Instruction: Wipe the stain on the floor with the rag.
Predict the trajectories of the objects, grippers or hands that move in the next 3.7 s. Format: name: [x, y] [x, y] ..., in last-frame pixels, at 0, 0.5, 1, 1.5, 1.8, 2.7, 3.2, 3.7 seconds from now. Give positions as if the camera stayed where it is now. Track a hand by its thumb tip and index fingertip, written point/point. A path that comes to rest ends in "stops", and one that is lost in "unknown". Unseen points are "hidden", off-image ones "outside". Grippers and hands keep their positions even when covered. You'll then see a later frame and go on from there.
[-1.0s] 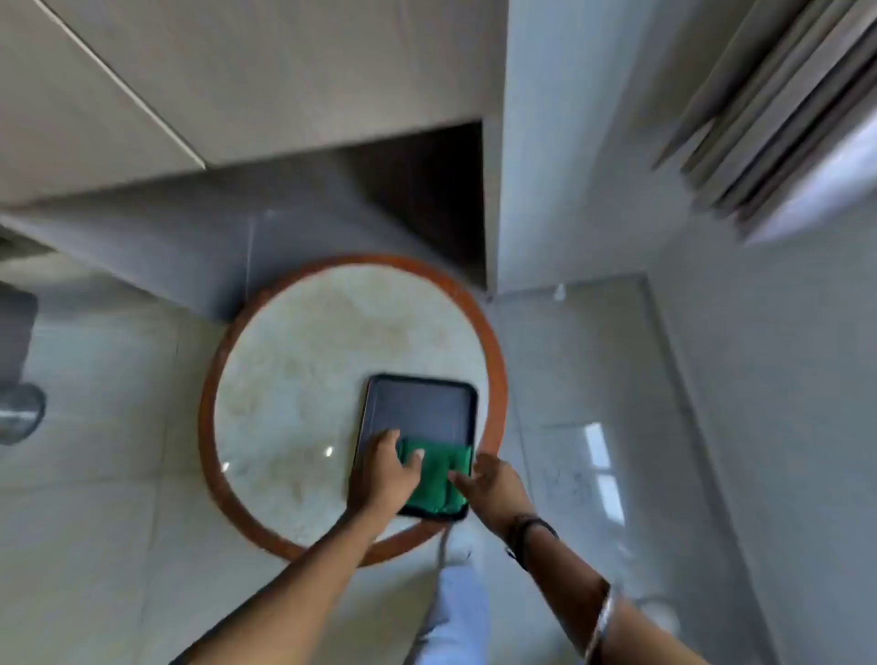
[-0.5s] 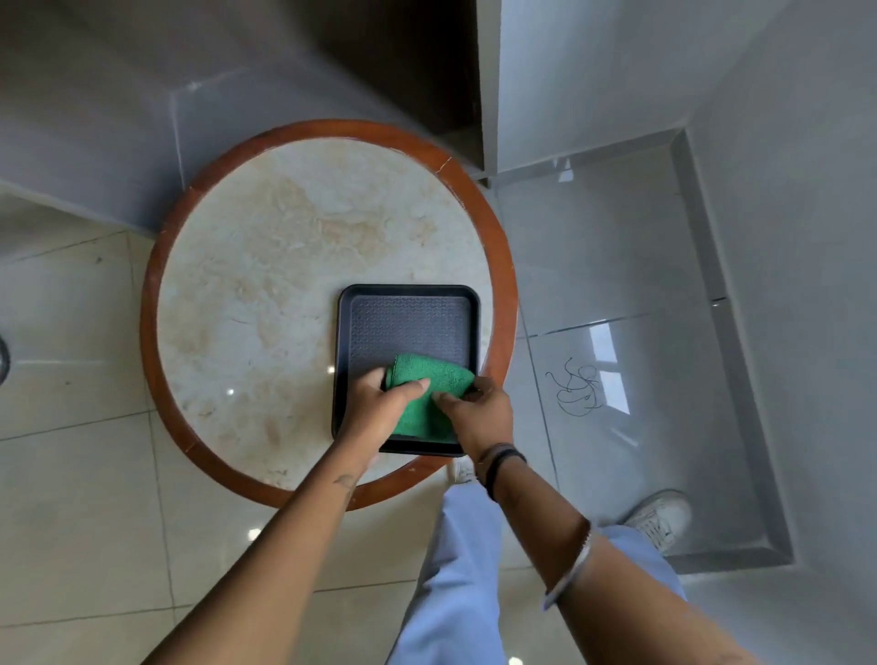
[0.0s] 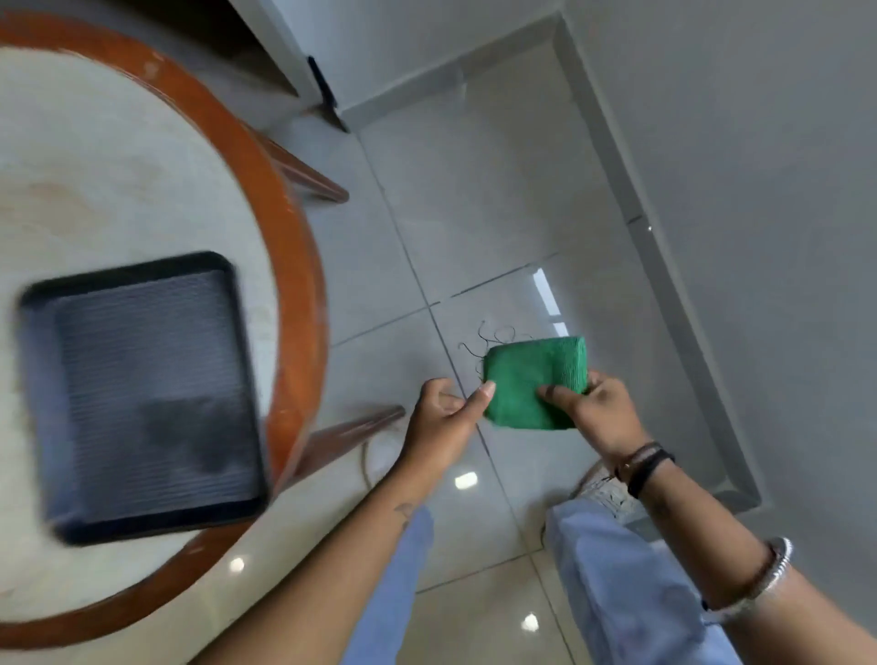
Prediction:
green rag: [534, 383] [522, 367] [566, 332] [548, 329] [513, 365] [515, 367] [482, 354] [551, 428]
left hand: [499, 389]/[460, 386] [460, 404]/[426, 355] [459, 421]/[428, 357] [452, 427]/[428, 357] [442, 429]/[429, 357] [431, 424]/[431, 357] [463, 400]/[441, 352] [504, 427]/[479, 399]
right hand: [542, 396]/[540, 389] [493, 401]/[522, 377] [534, 355]/[568, 334] [501, 346]/[530, 333] [512, 392]/[519, 366] [533, 396]/[531, 376] [498, 386]/[492, 373] [562, 427]/[557, 422]

